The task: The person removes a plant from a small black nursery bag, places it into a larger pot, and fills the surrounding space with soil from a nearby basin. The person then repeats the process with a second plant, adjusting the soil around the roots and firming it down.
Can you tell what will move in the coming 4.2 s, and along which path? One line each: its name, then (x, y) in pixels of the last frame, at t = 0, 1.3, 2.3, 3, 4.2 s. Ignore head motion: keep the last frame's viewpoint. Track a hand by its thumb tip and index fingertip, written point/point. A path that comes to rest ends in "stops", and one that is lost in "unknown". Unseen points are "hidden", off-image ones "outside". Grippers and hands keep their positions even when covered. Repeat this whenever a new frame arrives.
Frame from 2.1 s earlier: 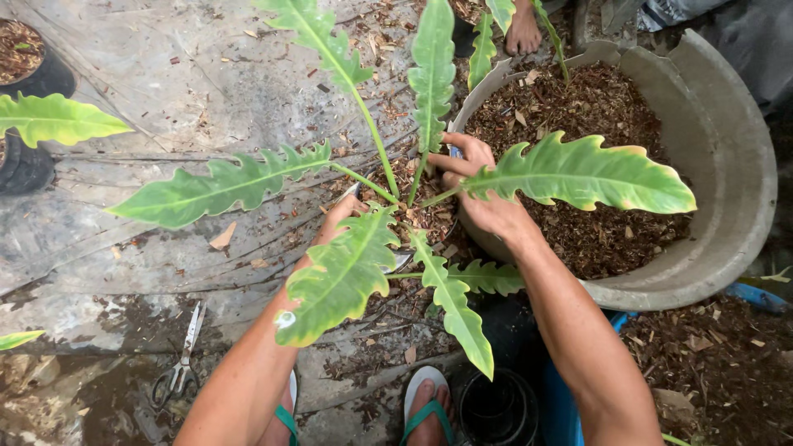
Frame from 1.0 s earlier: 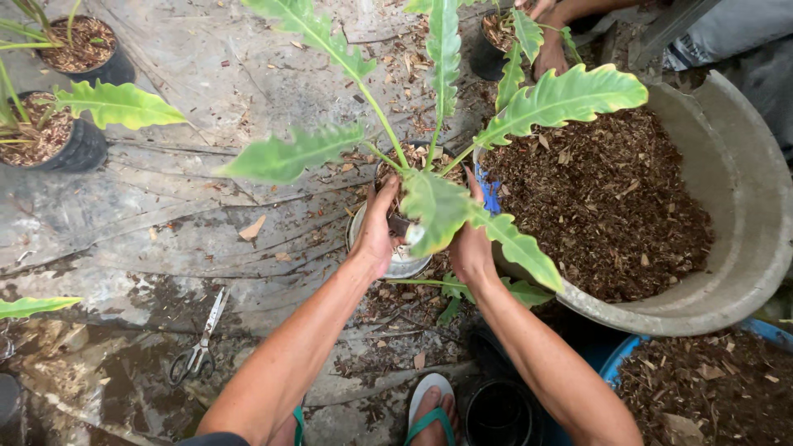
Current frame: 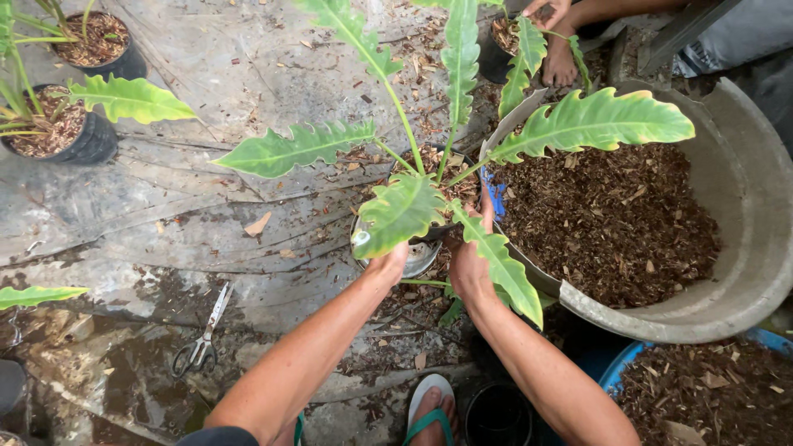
large serrated-leaf plant in black pot: (432, 195) (419, 214) (418, 218) (419, 211) (413, 207)
left hand: (410, 211)/(403, 199) (401, 174)/(399, 179) (398, 183)/(405, 171) (383, 175)/(396, 189) (372, 208)/(381, 186)
right hand: (475, 211)/(485, 188) (465, 228)/(466, 195) (465, 224)/(465, 195) (466, 223)/(468, 191) (474, 182)/(463, 171)

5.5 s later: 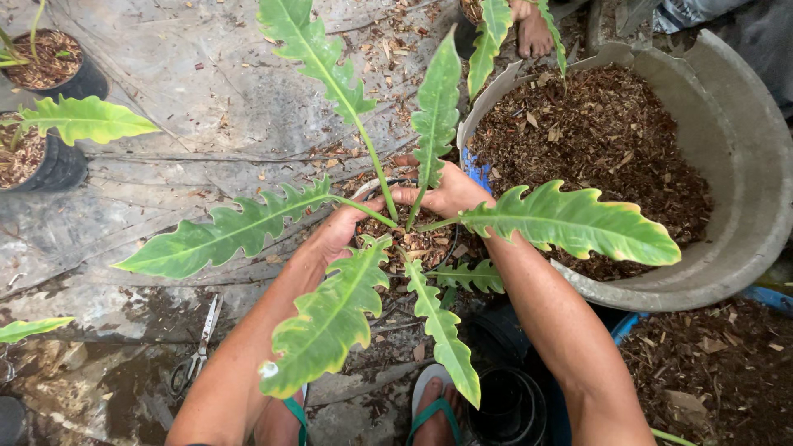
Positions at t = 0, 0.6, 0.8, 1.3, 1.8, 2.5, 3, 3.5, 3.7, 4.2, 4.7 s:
large serrated-leaf plant in black pot: (404, 230) (418, 224) (406, 189) (305, 132) (221, 224) (168, 315) (37, 271) (6, 299) stops
left hand: (380, 198)/(389, 192) (391, 192)/(408, 201) (376, 167)/(400, 181) (221, 102)/(272, 109) (153, 275)/(152, 264) (121, 352)/(120, 345) (8, 299)/(4, 305) outside (26, 336)/outside (144, 371)/(107, 363) (240, 267)/(232, 233)
right hand: (397, 196)/(397, 164) (418, 186)/(421, 155) (429, 160)/(430, 142) (367, 116)/(356, 140) (240, 211)/(250, 205) (196, 290)/(202, 280) (249, 248)/(256, 254) (262, 260)/(269, 261) (272, 272)/(268, 263) (265, 215)/(260, 205) (374, 222)/(377, 216)

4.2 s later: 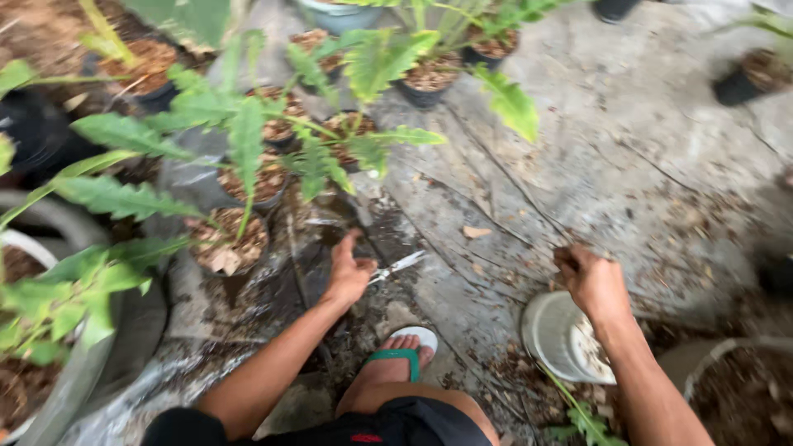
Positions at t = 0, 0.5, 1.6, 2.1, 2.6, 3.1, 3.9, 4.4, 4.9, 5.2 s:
smaller serrated-leaf plant: hidden hidden hidden hidden hidden hidden hidden hidden (590, 20) (642, 72)
small black plastic pot: (613, 9) hidden hidden hidden hidden hidden hidden hidden (613, 40) (629, 90)
left hand: (374, 257)/(362, 231) (520, 279)/(527, 251) (583, 341)/(610, 336) (547, 229)/(570, 221) (551, 197)/(545, 172) (543, 191)/(535, 176) unknown
right hand: (559, 264)/(559, 254) (620, 345)/(622, 342) outside (613, 301)/(618, 294) (571, 218)/(585, 197) (556, 181)/(587, 140) (568, 165)/(589, 130) (567, 167)/(585, 133) (567, 167)/(590, 129) (560, 170)/(594, 133)

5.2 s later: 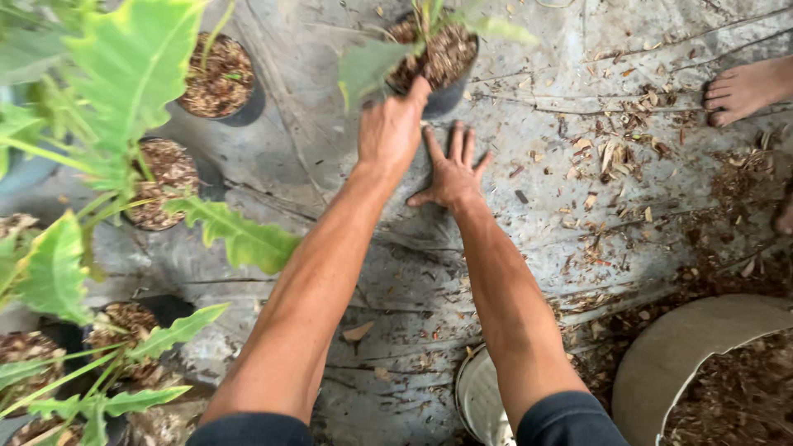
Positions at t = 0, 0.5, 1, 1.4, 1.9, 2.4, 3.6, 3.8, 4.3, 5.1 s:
smaller serrated-leaf plant: (429, 43) (476, 233) outside outside outside outside outside outside outside outside
small black plastic pot: (431, 67) (472, 255) outside outside outside outside outside outside outside (497, 346)
left hand: (416, 100)/(417, 92) (441, 308)/(438, 299) outside outside outside outside outside outside outside (462, 332)/(455, 304)
right hand: (410, 209)/(429, 131) (541, 271)/(548, 259) outside outside outside outside outside outside outside outside

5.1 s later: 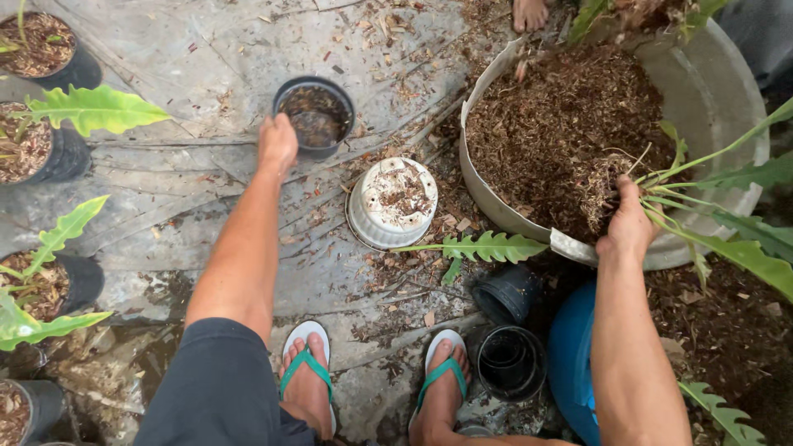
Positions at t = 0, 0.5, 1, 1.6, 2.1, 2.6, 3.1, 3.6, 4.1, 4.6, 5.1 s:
smaller serrated-leaf plant: (637, 188) (616, 174) (582, 163) (570, 155) (573, 161) (605, 168) (659, 175) (716, 171) (605, 190) (631, 177) (625, 180)
small black plastic pot: (313, 116) (273, 163) stops
small single-leaf plant offshoot: hidden hidden hidden hidden hidden (559, 155) (545, 163) (518, 159) (520, 136) (539, 118) (563, 140)
left hand: (280, 110)/(282, 113) (282, 137)/(247, 109) (550, 185)/(551, 139) (552, 167)/(548, 157) (547, 166)/(543, 160) (543, 164)/(537, 156) (516, 160)/(513, 147) (502, 146)/(493, 132) (504, 147)/(502, 138) (511, 142)/(508, 135) (528, 146)/(523, 145)
right hand: (623, 179)/(636, 181) (607, 161)/(616, 169) (575, 155)/(577, 152) (560, 170)/(571, 163) (565, 167)/(576, 157) (586, 169)/(586, 167) (656, 172)/(651, 173) (698, 176)/(706, 169) (601, 191)/(608, 186) (622, 182)/(626, 181) (615, 185)/(619, 185)

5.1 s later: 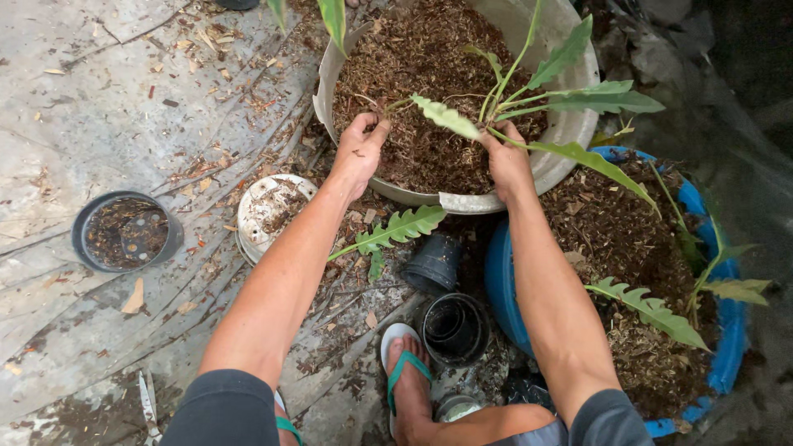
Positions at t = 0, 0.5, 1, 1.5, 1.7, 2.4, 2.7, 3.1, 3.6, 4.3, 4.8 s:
smaller serrated-leaf plant: (487, 124) (530, 99) (646, 91) (648, 92) (639, 75) (503, 79) (446, 114) (381, 99) (367, 107) (380, 120) (378, 111)
small single-leaf plant offshoot: (414, 105) (451, 114) (499, 135) (618, 324) (604, 352) (582, 374) hidden hidden hidden hidden hidden
left hand: (387, 122)/(385, 121) (418, 129)/(413, 124) (455, 140)/(453, 133) (610, 288)/(629, 274) (626, 313)/(634, 302) (562, 324)/(574, 304) (440, 154)/(424, 126) (403, 124)/(386, 93) (384, 110)/(376, 106) (393, 124)/(379, 115) (396, 127)/(386, 106)
right hand: (480, 131)/(484, 129) (524, 107)/(526, 104) (650, 92)/(655, 79) (660, 89)/(657, 71) (645, 77)/(644, 56) (503, 92)/(501, 76) (446, 127)/(450, 119) (398, 129)/(394, 94) (397, 143)/(397, 112) (420, 165)/(439, 156) (402, 134)/(407, 100)

